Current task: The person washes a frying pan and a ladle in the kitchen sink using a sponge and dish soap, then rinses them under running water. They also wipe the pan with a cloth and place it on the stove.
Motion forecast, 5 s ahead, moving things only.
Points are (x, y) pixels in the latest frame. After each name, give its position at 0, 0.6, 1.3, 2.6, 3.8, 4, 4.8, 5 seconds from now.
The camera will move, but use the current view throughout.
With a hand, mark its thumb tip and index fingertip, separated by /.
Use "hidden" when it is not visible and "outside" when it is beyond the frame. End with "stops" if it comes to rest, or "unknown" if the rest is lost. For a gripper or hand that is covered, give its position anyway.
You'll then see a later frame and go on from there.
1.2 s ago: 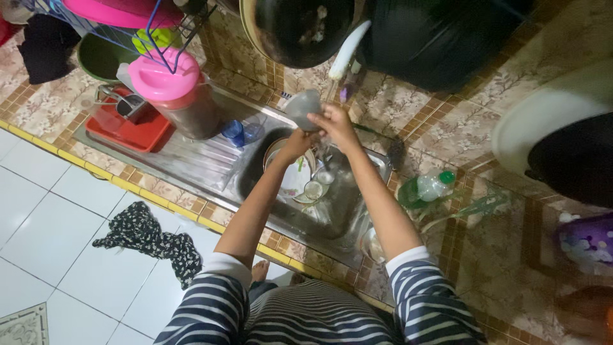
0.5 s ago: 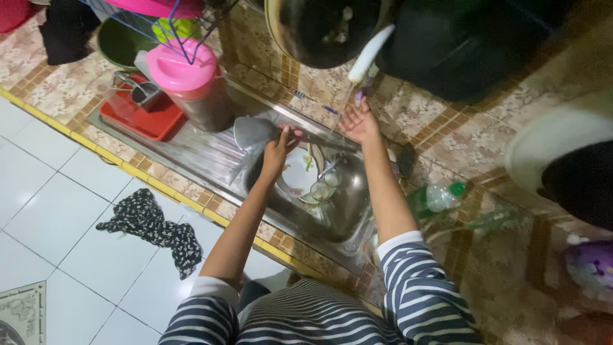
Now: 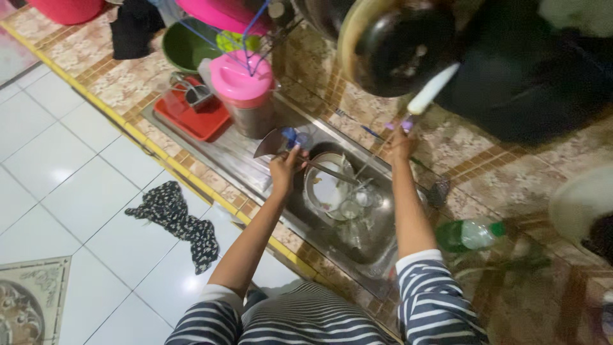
long-handled metal spatula: (302, 160) (293, 174) (237, 178) (167, 136) (123, 146) (126, 149) (139, 153) (139, 141)
plain black cloth: (134, 29) (134, 29) (134, 29) (134, 29) (144, 94) (144, 97) (158, 96) (151, 92)
purple faucet handle: (399, 126) (383, 171) (383, 171) hidden hidden hidden hidden hidden
left hand: (296, 145)/(302, 152) (295, 175)/(300, 177) (137, 254)/(121, 244) (124, 141)/(121, 138) (113, 119)/(96, 115) (110, 113)/(94, 105) (120, 112)/(124, 109) (99, 102)/(119, 104)
right hand: (399, 117)/(395, 123) (323, 211)/(325, 206) (253, 222)/(258, 225) (182, 177)/(183, 165) (132, 186)/(140, 170) (139, 190)/(143, 172) (147, 197)/(158, 180) (157, 194)/(168, 179)

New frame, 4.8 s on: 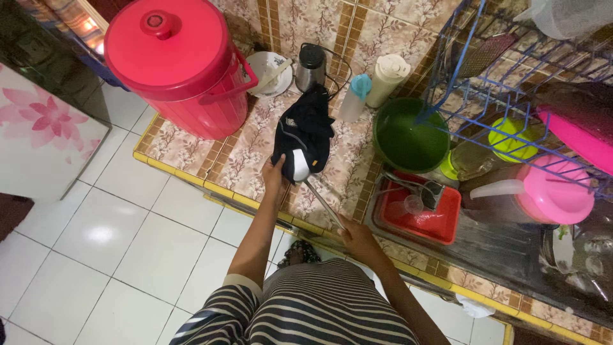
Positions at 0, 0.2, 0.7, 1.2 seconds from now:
long-handled metal spatula: (311, 189) (319, 179) (312, 178) (313, 163)
left hand: (283, 154)/(283, 150) (267, 149)/(277, 147) (287, 145)/(294, 144) (262, 156)/(279, 147)
right hand: (338, 231)/(339, 213) (351, 227)/(350, 210) (341, 207)/(330, 214) (342, 208)/(338, 201)

